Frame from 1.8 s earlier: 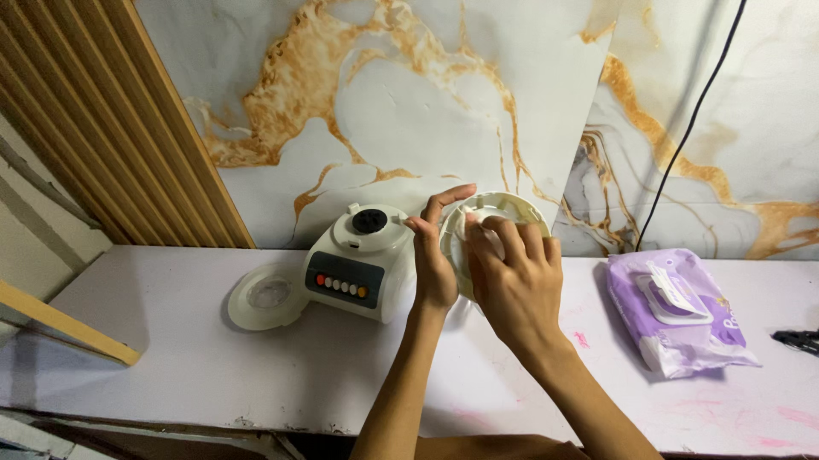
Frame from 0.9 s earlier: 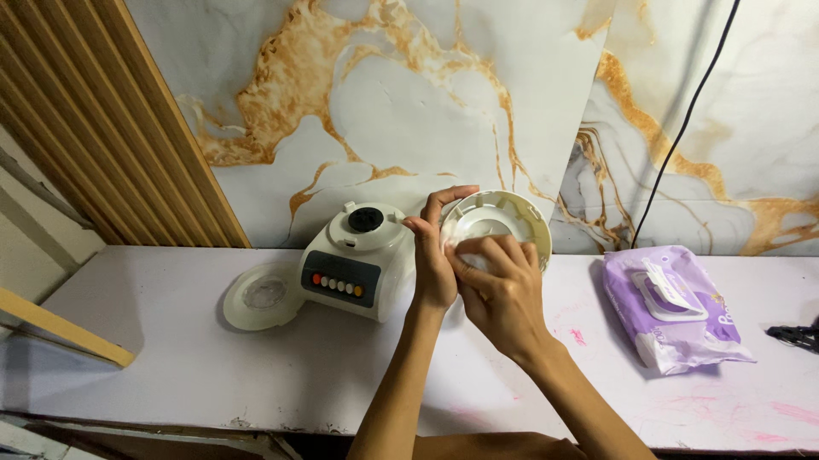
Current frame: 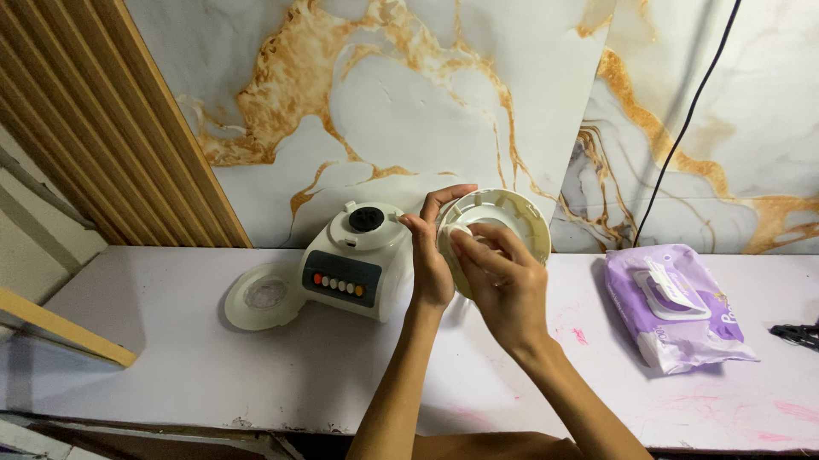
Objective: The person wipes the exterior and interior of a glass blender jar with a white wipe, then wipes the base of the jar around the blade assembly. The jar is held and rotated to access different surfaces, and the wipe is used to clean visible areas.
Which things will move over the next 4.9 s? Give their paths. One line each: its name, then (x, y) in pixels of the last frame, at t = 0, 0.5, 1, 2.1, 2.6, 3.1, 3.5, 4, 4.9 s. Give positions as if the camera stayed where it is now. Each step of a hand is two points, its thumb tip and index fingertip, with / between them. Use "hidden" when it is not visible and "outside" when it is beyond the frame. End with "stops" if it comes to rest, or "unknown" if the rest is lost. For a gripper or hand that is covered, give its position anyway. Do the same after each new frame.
white wipe: (461, 234) (459, 240) (458, 239) (454, 246) (458, 224) (461, 192) (477, 207) (526, 236) (515, 222)
left hand: (397, 220)/(467, 193) (399, 217)/(467, 195) (399, 217)/(466, 195) (392, 217)/(463, 194) (394, 217)/(462, 194) (405, 208)/(431, 176) (432, 199)/(429, 176) (432, 199)/(428, 176) (438, 201)/(444, 190)
right hand: (461, 253)/(456, 229) (461, 271)/(445, 238) (460, 270)/(443, 232) (460, 280)/(439, 251) (461, 252)/(460, 219) (467, 226)/(450, 195) (490, 210)/(489, 185) (538, 231)/(545, 217) (520, 209)/(525, 197)

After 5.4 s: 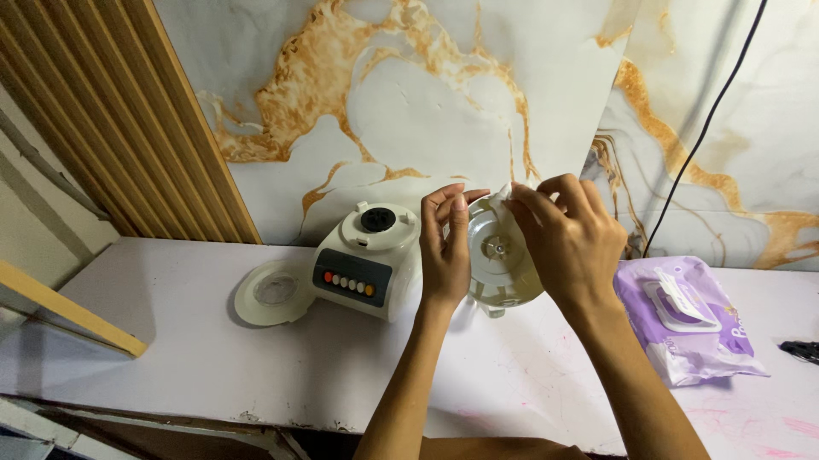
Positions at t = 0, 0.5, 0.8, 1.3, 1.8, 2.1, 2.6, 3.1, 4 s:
white wipe: (508, 204) (528, 228) (540, 241) (544, 270) (544, 260) (543, 246) (527, 222) (537, 239) (534, 242)
right hand: (512, 205)/(516, 189) (537, 209)/(548, 204) (549, 224)/(562, 223) (552, 263)/(570, 261) (553, 245)/(570, 248) (547, 228)/(565, 229) (533, 208)/(551, 207) (541, 223)/(563, 224) (537, 261)/(532, 246)

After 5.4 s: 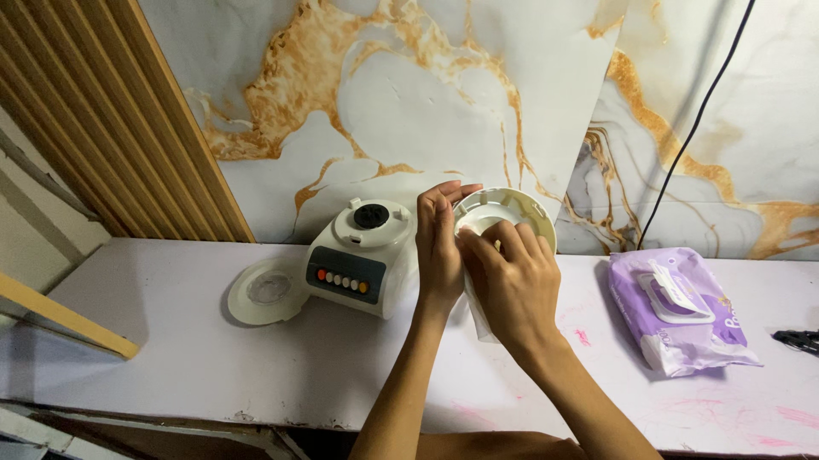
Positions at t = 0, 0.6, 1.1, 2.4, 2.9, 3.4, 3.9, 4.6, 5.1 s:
white wipe: (479, 307) (490, 296) (514, 306) (473, 245) (508, 211) (519, 238) (496, 266) (481, 268) (481, 275)
right hand: (468, 254)/(465, 232) (488, 286)/(493, 276) (523, 262)/(528, 254) (493, 257)/(469, 236) (528, 247)/(500, 218) (534, 279)/(518, 247) (497, 297)/(484, 261) (465, 311)/(467, 281) (475, 310)/(478, 296)

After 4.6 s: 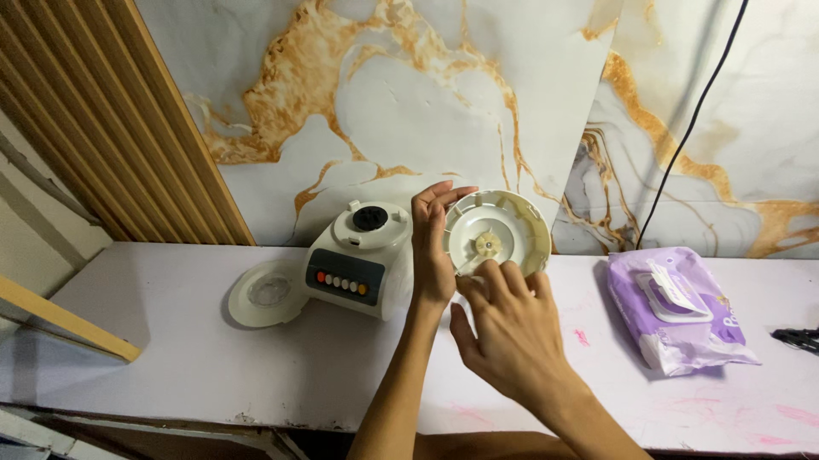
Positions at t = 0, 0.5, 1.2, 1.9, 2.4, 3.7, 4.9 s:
white wipe: (476, 270) (476, 276) (484, 277) (510, 280) (508, 283) (545, 306) (551, 275)
left hand: (433, 206)/(449, 190) (428, 206)/(440, 188) (432, 206)/(442, 186) (438, 205)/(443, 185) (437, 208)/(445, 189) (447, 205)/(466, 190) (452, 207)/(463, 190)
right hand: (460, 312)/(462, 283) (470, 311)/(474, 297) (489, 309)/(478, 295) (499, 316)/(508, 284) (521, 311)/(519, 289) (551, 323)/(549, 301) (556, 290)/(548, 258)

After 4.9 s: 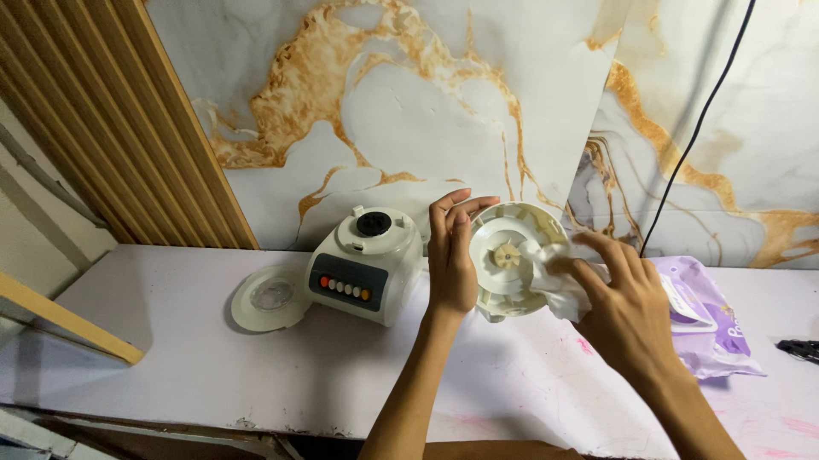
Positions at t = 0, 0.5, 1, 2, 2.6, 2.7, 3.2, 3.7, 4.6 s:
white wipe: (559, 281) (545, 263) (550, 266) (528, 243) (577, 232) (582, 237) (541, 234) (518, 242) (515, 244)
right hand: (565, 296)/(556, 263) (563, 291)/(556, 236) (560, 293)/(549, 251) (534, 269)/(529, 221) (567, 218)/(575, 203) (574, 218)/(575, 209) (567, 216)/(552, 182) (518, 215)/(518, 194) (517, 207)/(498, 191)

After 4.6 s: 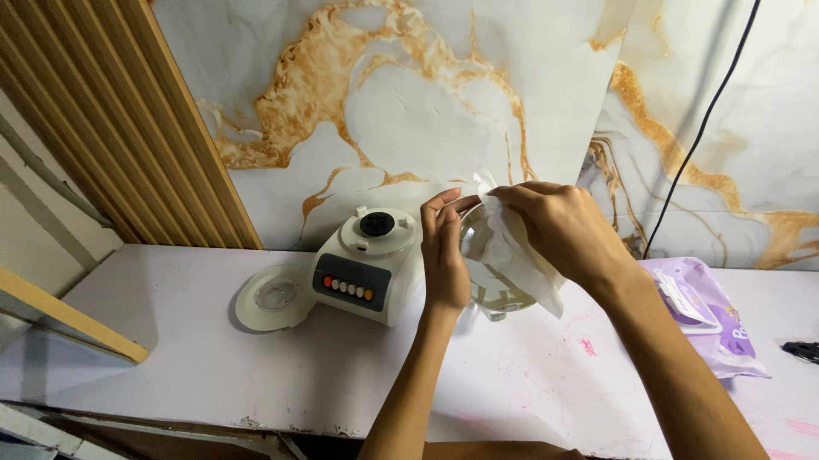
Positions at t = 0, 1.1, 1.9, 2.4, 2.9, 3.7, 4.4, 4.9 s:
white wipe: (514, 245) (508, 247) (500, 246) (500, 247) (490, 233) (472, 230) (459, 239) (455, 241)
left hand: (448, 211)/(459, 192) (448, 211)/(459, 192) (448, 215)/(454, 188) (449, 213)/(454, 189) (446, 211)/(450, 189) (438, 213)/(452, 188) (417, 221)/(443, 187) (414, 218)/(439, 188)
right hand: (516, 208)/(497, 193) (518, 212)/(503, 195) (492, 215)/(482, 201) (488, 212)/(482, 198) (517, 211)/(497, 190) (468, 260)/(466, 253) (463, 271)/(461, 257) (465, 286)/(455, 264)

